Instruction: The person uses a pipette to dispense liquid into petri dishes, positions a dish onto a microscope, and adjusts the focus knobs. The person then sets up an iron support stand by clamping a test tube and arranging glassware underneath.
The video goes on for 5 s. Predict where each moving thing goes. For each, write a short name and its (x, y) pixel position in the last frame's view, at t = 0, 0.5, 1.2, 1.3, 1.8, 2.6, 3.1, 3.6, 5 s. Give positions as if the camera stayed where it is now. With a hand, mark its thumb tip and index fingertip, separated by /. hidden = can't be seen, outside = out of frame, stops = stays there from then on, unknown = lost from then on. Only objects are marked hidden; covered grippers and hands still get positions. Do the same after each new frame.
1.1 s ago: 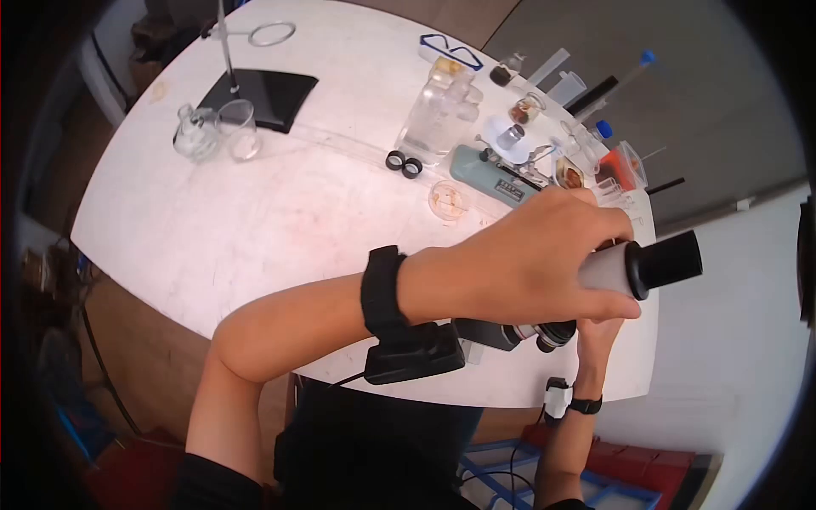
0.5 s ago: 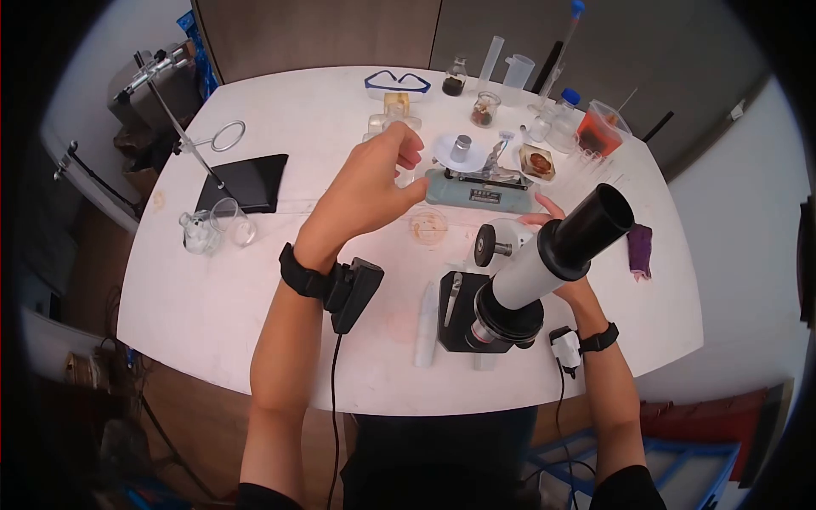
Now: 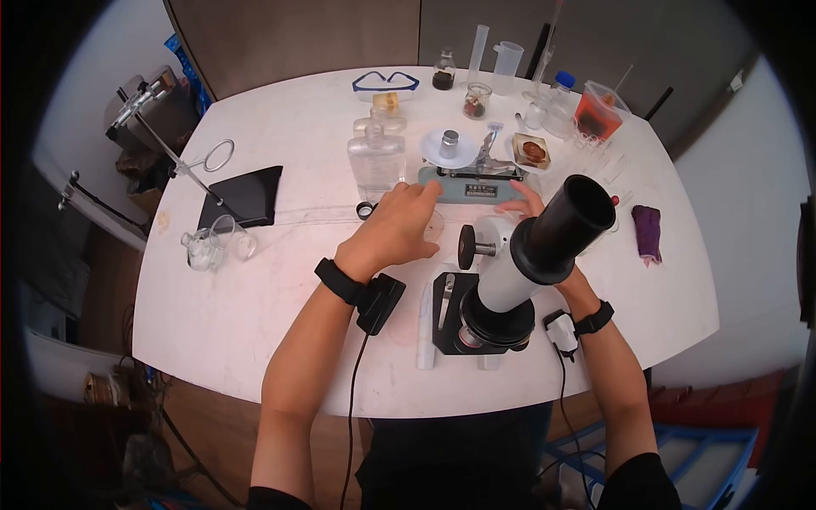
clear glass petri dish: (432, 226) (423, 228) (421, 223) (421, 223) (403, 243) (364, 290) (403, 326) (417, 319) (432, 304)
left hand: (432, 243)/(438, 196) (425, 244)/(436, 197) (433, 244)/(435, 191) (433, 243)/(435, 190) (430, 227)/(434, 187) (387, 316)/(403, 241) (426, 354)/(439, 246) (451, 346)/(441, 236) (452, 340)/(435, 260)
right hand: (495, 245)/(512, 186) (489, 249)/(502, 190) (482, 248)/(486, 195) (483, 248)/(486, 195) (509, 232)/(517, 185) (537, 219)/(547, 185) (543, 221)/(554, 192) (544, 224)/(560, 184) (531, 271)/(518, 211)

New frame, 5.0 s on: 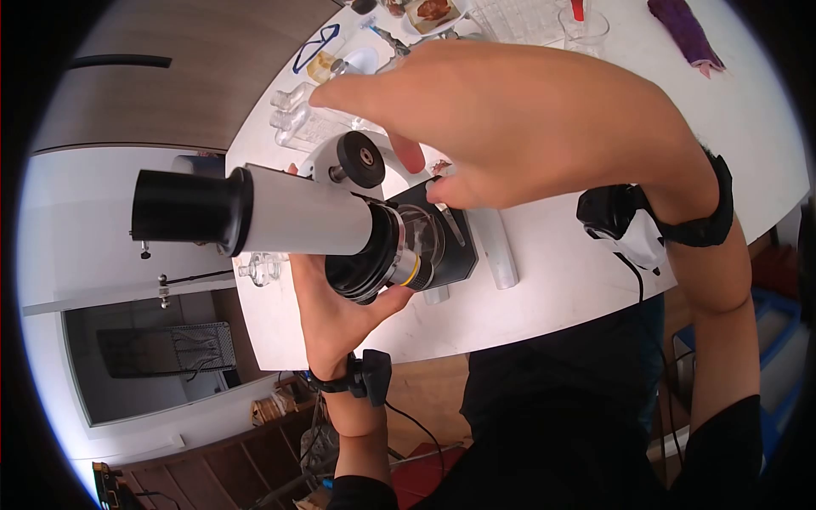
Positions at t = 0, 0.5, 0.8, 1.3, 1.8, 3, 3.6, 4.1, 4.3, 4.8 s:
left hand: (418, 286)/(337, 210) (419, 282)/(348, 213) (420, 282)/(348, 218) (416, 282)/(339, 214) (418, 284)/(337, 213) (412, 283)/(350, 213) (409, 280)/(349, 217) (402, 285)/(336, 215) (332, 279)/(286, 219) (331, 284)/(292, 215)
right hand: (442, 163)/(343, 109) (460, 190)/(358, 105) (457, 186)/(354, 108) (458, 189)/(359, 111) (453, 177)/(360, 124) (414, 190)/(326, 126) (425, 191)/(342, 129) (423, 196)/(331, 133) (436, 175)/(357, 112) (400, 164)/(325, 119)

